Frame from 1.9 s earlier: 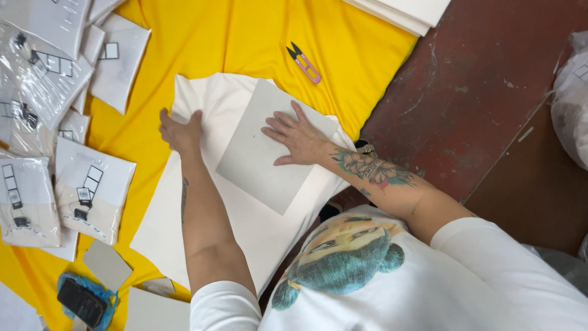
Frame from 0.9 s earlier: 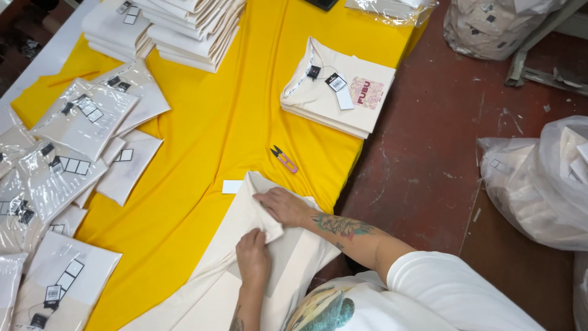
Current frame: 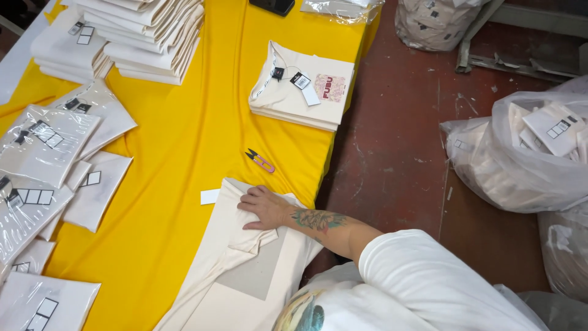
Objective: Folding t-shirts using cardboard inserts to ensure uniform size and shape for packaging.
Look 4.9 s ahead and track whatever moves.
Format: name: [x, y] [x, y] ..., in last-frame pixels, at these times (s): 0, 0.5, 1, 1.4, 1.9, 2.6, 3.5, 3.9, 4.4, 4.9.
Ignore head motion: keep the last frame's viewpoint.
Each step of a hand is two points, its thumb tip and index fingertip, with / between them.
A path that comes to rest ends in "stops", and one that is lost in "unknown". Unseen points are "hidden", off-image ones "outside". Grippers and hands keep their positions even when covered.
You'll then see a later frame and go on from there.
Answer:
cream FUBU t-shirt: [234, 285] [219, 317] [196, 328] [207, 323] [225, 298] [226, 292] [222, 307] [214, 299] [221, 303] [212, 313]
left hand: [148, 293]/[137, 276] outside outside outside [256, 300]/[251, 290] [287, 263]/[284, 253] [299, 264]/[295, 261] [243, 250]/[251, 237] [263, 297]/[241, 294] outside
right hand: [241, 229]/[238, 208] [238, 230]/[234, 214] [231, 233]/[230, 213] [234, 230]/[233, 212] [241, 224]/[233, 205] [242, 231]/[233, 208] [247, 230]/[242, 220] [244, 223]/[252, 225] [251, 225]/[248, 220] [248, 219]/[247, 215]

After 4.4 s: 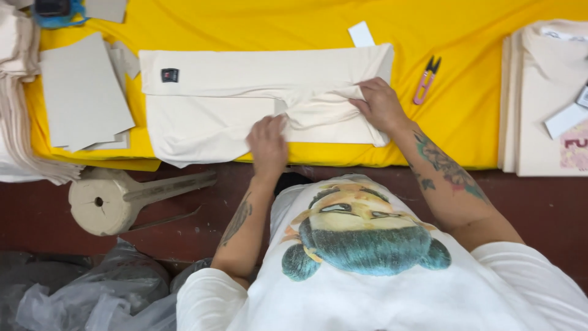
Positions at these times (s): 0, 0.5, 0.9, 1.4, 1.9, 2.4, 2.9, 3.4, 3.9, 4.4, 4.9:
cream FUBU t-shirt: [266, 99] [263, 95] [260, 88] [253, 90] [260, 87] [263, 87] [266, 86] [266, 89] [262, 92] [260, 93] [254, 89]
left hand: [283, 138]/[279, 115] [143, 94]/[135, 85] [154, 111]/[147, 111] [137, 106]/[135, 104] [160, 75]/[159, 74] [336, 95]/[337, 85] [337, 88]/[339, 86] [340, 89]/[339, 84] [338, 89]/[340, 77] [205, 90]/[207, 81] [156, 78]/[136, 65]
right hand: [350, 99]/[354, 93] [355, 92]/[359, 89] [355, 88]/[351, 84] [354, 88]/[353, 86] [355, 90]/[355, 88] [352, 87]/[357, 87] [367, 97]/[368, 82] [387, 139]/[392, 139] [320, 100]/[326, 80] [310, 116]/[323, 79] [315, 109]/[326, 79]

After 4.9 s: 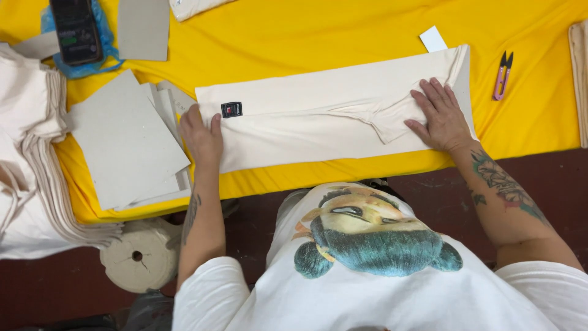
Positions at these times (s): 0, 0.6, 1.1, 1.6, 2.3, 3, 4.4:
cream FUBU t-shirt: [335, 112] [358, 112] [424, 92] [446, 90] [447, 92] [445, 92] [452, 84]
left hand: [219, 117]/[199, 107] [256, 94]/[254, 84] [519, 78]/[494, 66] [397, 110]/[395, 108] [380, 143]/[389, 141] [394, 150]/[414, 139] [419, 74]/[409, 75]
right hand: [404, 122]/[411, 91] [373, 160]/[378, 127] [376, 156]/[378, 146] [382, 158]/[381, 143] [535, 96]/[537, 105] [520, 90]/[526, 95] [488, 96]/[502, 83]

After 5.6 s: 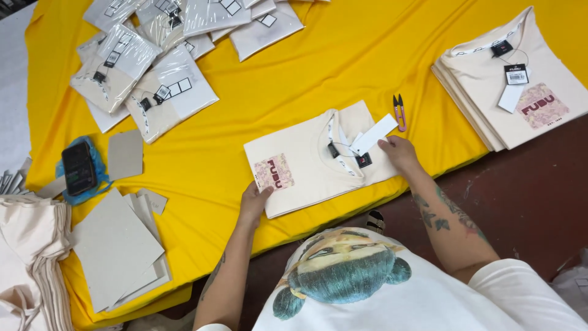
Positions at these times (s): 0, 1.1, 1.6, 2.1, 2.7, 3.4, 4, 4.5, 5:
cream FUBU t-shirt: [317, 161] [319, 159] [313, 162] [313, 163] [314, 160] [312, 168] [305, 165] [306, 164] [301, 158]
left hand: [272, 187]/[265, 182] [289, 156]/[271, 154] [348, 149]/[344, 139] [362, 148]/[363, 145] [356, 159]/[359, 148] [336, 147]/[322, 141] [319, 131]/[322, 134] [325, 130]/[325, 130] [339, 138]/[331, 133]
right hand: [382, 140]/[384, 142] [368, 147]/[375, 144] [370, 152]/[377, 134] [377, 140]/[379, 144] [370, 145]/[377, 139] [356, 144]/[371, 143] [330, 152]/[322, 144] [319, 156]/[318, 131] [355, 161]/[356, 163]

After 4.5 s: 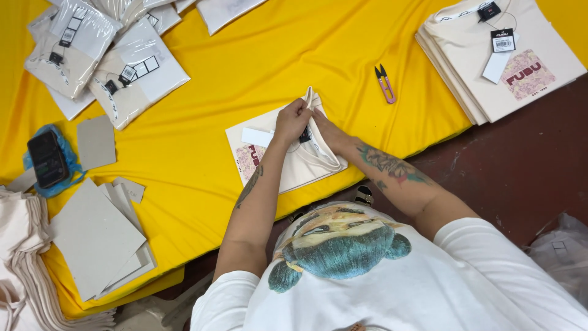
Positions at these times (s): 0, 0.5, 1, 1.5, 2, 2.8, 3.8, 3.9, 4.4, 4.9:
cream FUBU t-shirt: [289, 149] [283, 144] [280, 145] [285, 153] [318, 137] [321, 130] [322, 129] [322, 128] [325, 129] [323, 124]
left hand: [308, 113]/[308, 112] [322, 121]/[314, 116] [324, 165]/[335, 162] [304, 136]/[304, 120] [289, 172]/[290, 173] [269, 160]/[273, 161] [286, 143]/[288, 133] [287, 145]/[293, 134] [288, 97]/[284, 103] [271, 140]/[268, 146]
right hand: [303, 140]/[301, 113] [340, 145]/[341, 146] [338, 169]/[336, 172] [339, 160]/[346, 145] [311, 77]/[318, 64] [305, 162]/[305, 141] [288, 172]/[279, 150] [286, 174]/[276, 150] [285, 177]/[271, 157] [285, 181]/[276, 150]

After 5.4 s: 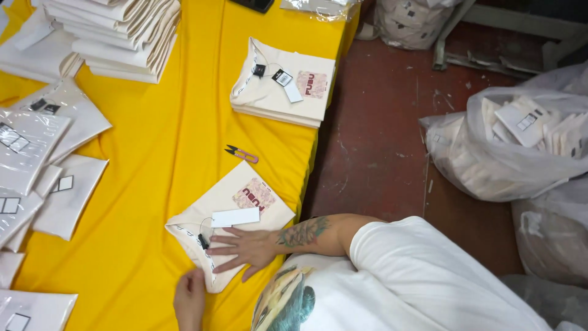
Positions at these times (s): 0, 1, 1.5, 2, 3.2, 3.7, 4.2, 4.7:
left hand: [202, 275]/[199, 274] [215, 252]/[208, 232] [214, 240]/[205, 221] [215, 238]/[211, 218] [213, 245]/[205, 225] [209, 245]/[204, 231] [187, 237]/[191, 233] [178, 223]/[159, 216]

